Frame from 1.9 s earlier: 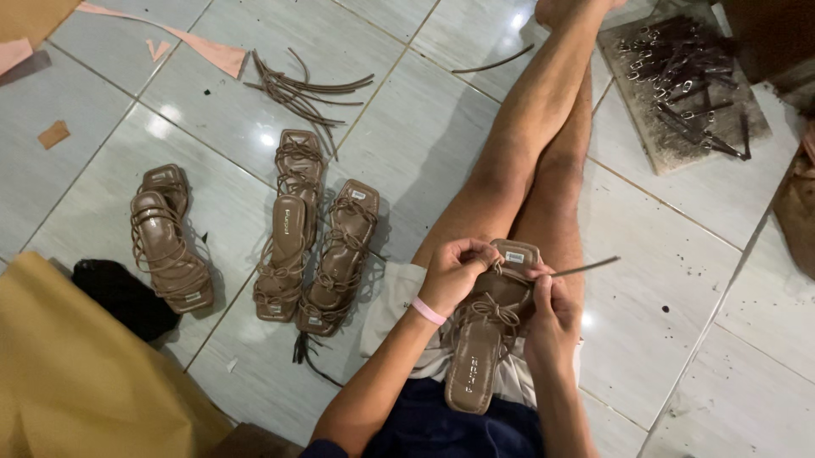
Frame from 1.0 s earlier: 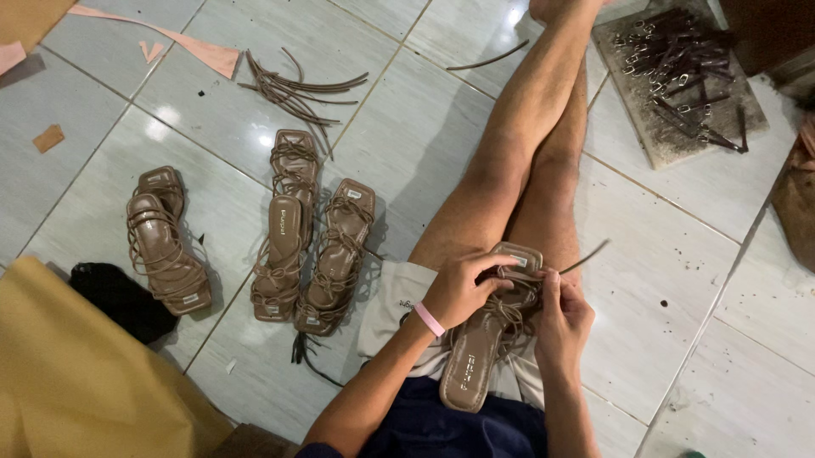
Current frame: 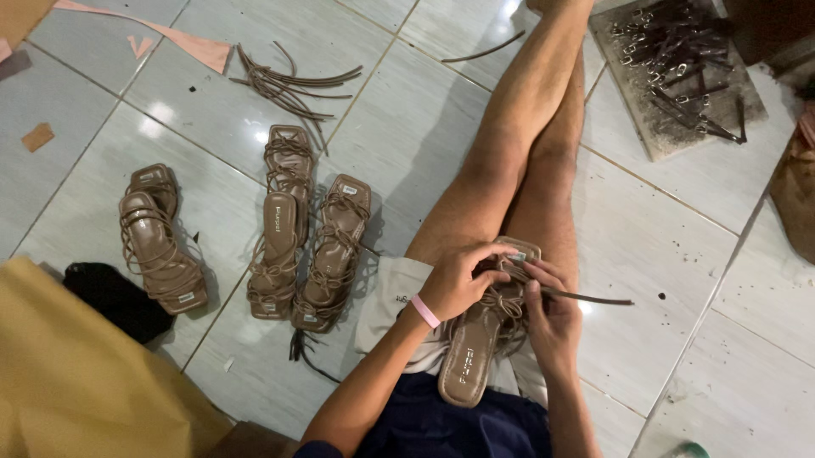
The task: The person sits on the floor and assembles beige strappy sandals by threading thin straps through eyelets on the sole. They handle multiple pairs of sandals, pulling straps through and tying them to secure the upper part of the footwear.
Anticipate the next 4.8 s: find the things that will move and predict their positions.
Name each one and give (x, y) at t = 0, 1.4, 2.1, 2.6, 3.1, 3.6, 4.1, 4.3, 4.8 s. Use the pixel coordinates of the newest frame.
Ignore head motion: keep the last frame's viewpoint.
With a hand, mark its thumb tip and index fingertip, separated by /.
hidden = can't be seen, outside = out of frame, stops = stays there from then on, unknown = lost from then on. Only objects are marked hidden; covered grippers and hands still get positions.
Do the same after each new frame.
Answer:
thin beige strap: (563, 294) (534, 280) (522, 274) (518, 276) (522, 277) (510, 267) (508, 265) (513, 263) (500, 263)
left hand: (508, 276)/(514, 251) (503, 273)/(503, 256) (501, 271)/(505, 257) (494, 270)/(505, 260) (505, 274)/(506, 260) (501, 271)/(500, 254) (506, 275)/(502, 257) (505, 275)/(499, 257) (498, 277)/(495, 251)
right hand: (533, 282)/(529, 266) (562, 273)/(567, 259) (541, 284)/(532, 268) (536, 288)/(525, 270) (535, 279)/(538, 265) (525, 272)/(523, 253) (521, 274)/(518, 256) (532, 266)/(531, 255) (513, 267)/(509, 256)

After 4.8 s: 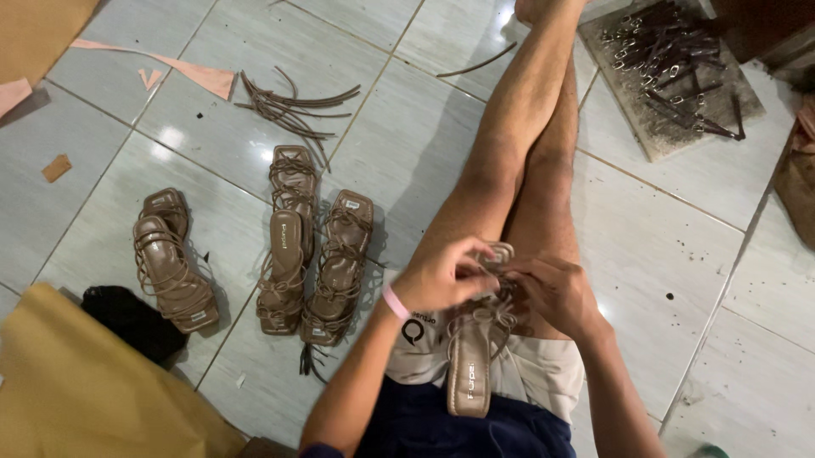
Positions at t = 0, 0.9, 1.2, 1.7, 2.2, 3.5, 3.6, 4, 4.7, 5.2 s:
beige strappy sandal: (479, 328) (520, 290) (522, 280) (520, 269) (509, 257) (512, 265) (509, 265) (518, 269) stops
thin beige strap: (498, 271) (500, 327) (492, 317) (504, 321) (494, 300) (486, 294) stops
left hand: (496, 285)/(493, 260) (480, 313)/(501, 307) (481, 313)/(496, 305) (482, 304)/(493, 302) (483, 301)/(490, 286) (484, 301)/(489, 296) (484, 302)/(491, 297) (487, 306)/(491, 304) (487, 303)/(495, 301) (481, 302)/(490, 298)
right hand: (512, 275)/(507, 264) (503, 351)/(516, 331) (506, 335)/(510, 320) (534, 340)/(537, 333) (533, 313)/(526, 293) (499, 308)/(513, 299) (500, 307)/(516, 297) (505, 304)/(517, 306) (502, 307)/(515, 303) (500, 308)/(502, 299)

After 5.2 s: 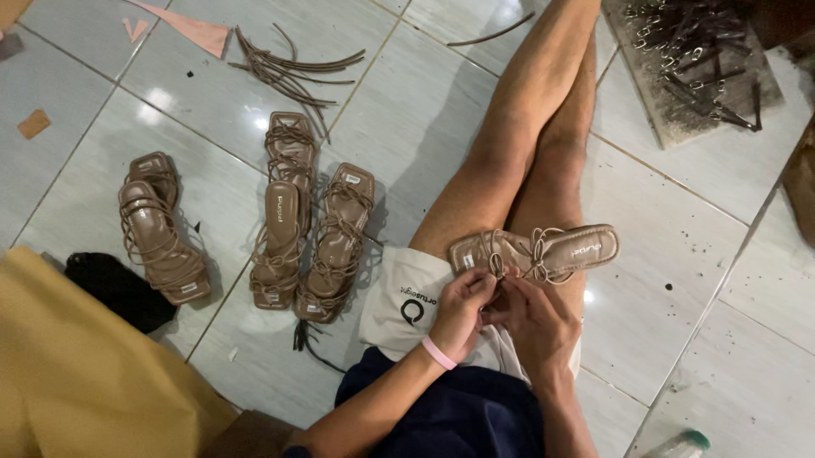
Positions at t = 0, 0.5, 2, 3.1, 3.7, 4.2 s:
beige strappy sandal: (532, 252) (532, 256) (533, 259) (508, 302) (498, 307) (499, 308)
left hand: (490, 280)/(499, 276) (493, 278)/(506, 273) (491, 282)/(506, 281) (500, 262)/(506, 270) (494, 275)/(501, 226) (494, 276)/(496, 241)
right hand: (511, 287)/(514, 278) (510, 285)/(511, 279) (510, 290)/(514, 279) (552, 267)/(549, 244) (523, 257)/(507, 242) (522, 262)/(508, 243)

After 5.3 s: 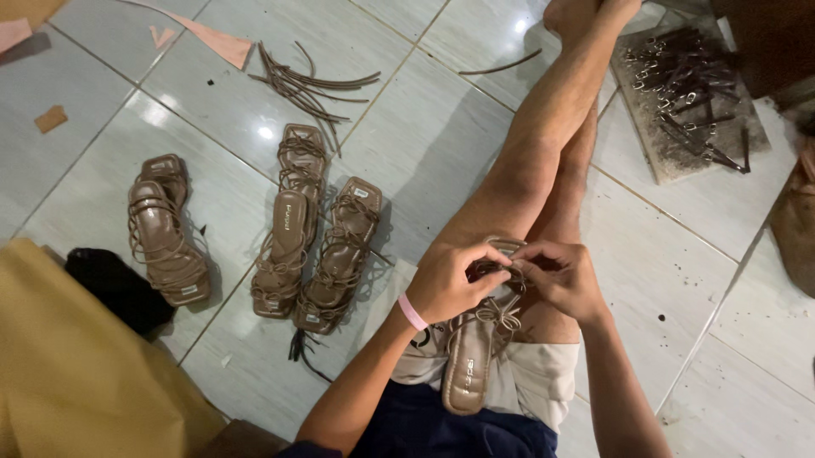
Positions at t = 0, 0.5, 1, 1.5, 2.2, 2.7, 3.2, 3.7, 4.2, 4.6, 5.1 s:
thin beige strap: (509, 267) (497, 271) (496, 269) (492, 272) (491, 271) (484, 271) stops
left hand: (507, 276)/(504, 264) (490, 287)/(489, 248) (486, 282)/(483, 225) (488, 287)/(485, 245) (488, 265)/(484, 259) (476, 257)/(477, 259) (483, 259)/(479, 262) (480, 256)/(474, 263) (477, 255)/(474, 263) (475, 253)/(467, 263) (472, 253)/(472, 258)
right hand: (523, 266)/(517, 261) (530, 271)/(527, 254) (514, 273)/(515, 272) (508, 274)/(512, 264) (496, 281)/(501, 261) (484, 278)/(493, 263) (480, 279)/(487, 257) (483, 280)/(489, 266) (478, 272)/(482, 254) (471, 274)/(483, 263) (492, 281)/(499, 259)

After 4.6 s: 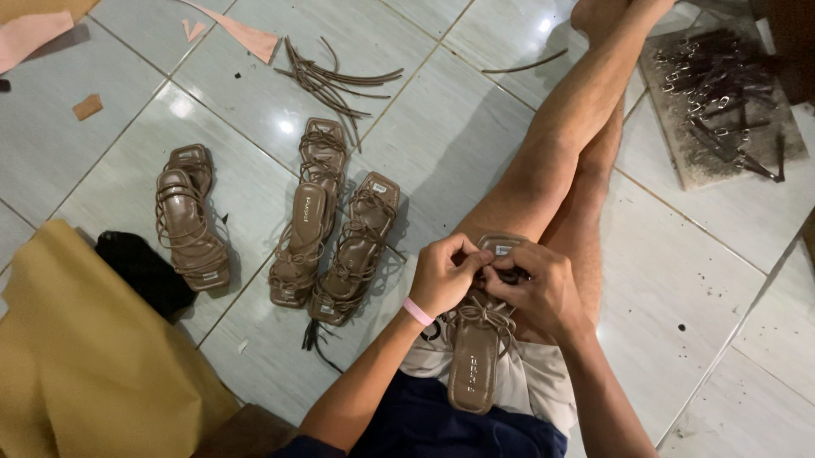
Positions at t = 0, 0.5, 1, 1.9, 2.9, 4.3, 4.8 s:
left hand: (488, 254)/(480, 263) (485, 253)/(485, 259) (485, 252)/(481, 258) (483, 254)/(479, 263) (481, 249)/(476, 258) (472, 274)/(477, 237) (483, 280)/(482, 237)
right hand: (484, 274)/(496, 264) (505, 282)/(512, 260) (516, 282)/(504, 270) (487, 274)/(490, 257) (510, 277)/(505, 272) (529, 263)/(519, 242) (521, 260)/(506, 243)

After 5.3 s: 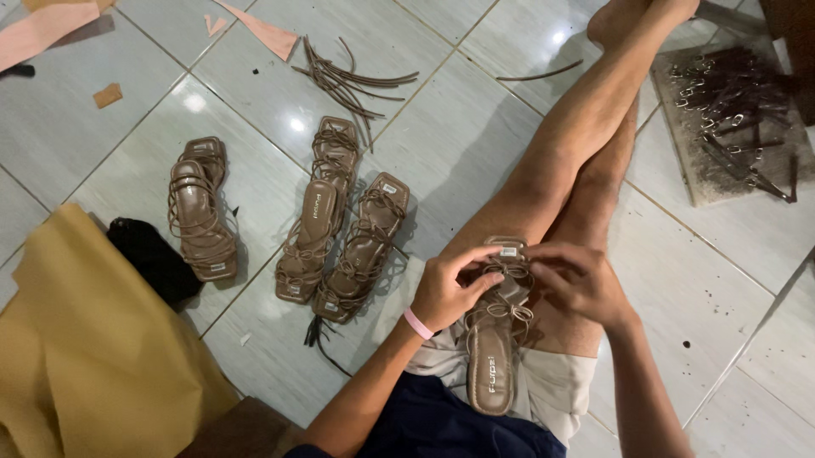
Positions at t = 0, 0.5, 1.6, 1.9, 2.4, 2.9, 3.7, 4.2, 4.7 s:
thin beige strap: (509, 268) (503, 264) (528, 266) (523, 265) (526, 269) (525, 267) (518, 267) (517, 268) (514, 273)
left hand: (502, 281)/(498, 243) (502, 278)/(496, 244) (531, 275)/(523, 261) (529, 278)/(522, 264) (526, 263)/(521, 249) (530, 270)/(522, 259) (510, 284)/(508, 241) (506, 279)/(497, 246) (506, 280)/(505, 243)
right hand: (530, 269)/(523, 253) (520, 269)/(519, 263) (543, 266)/(535, 262) (541, 263)/(536, 259) (534, 269)/(524, 258) (528, 265)/(521, 263) (537, 262)/(529, 253) (534, 275)/(540, 258) (528, 278)/(528, 265)

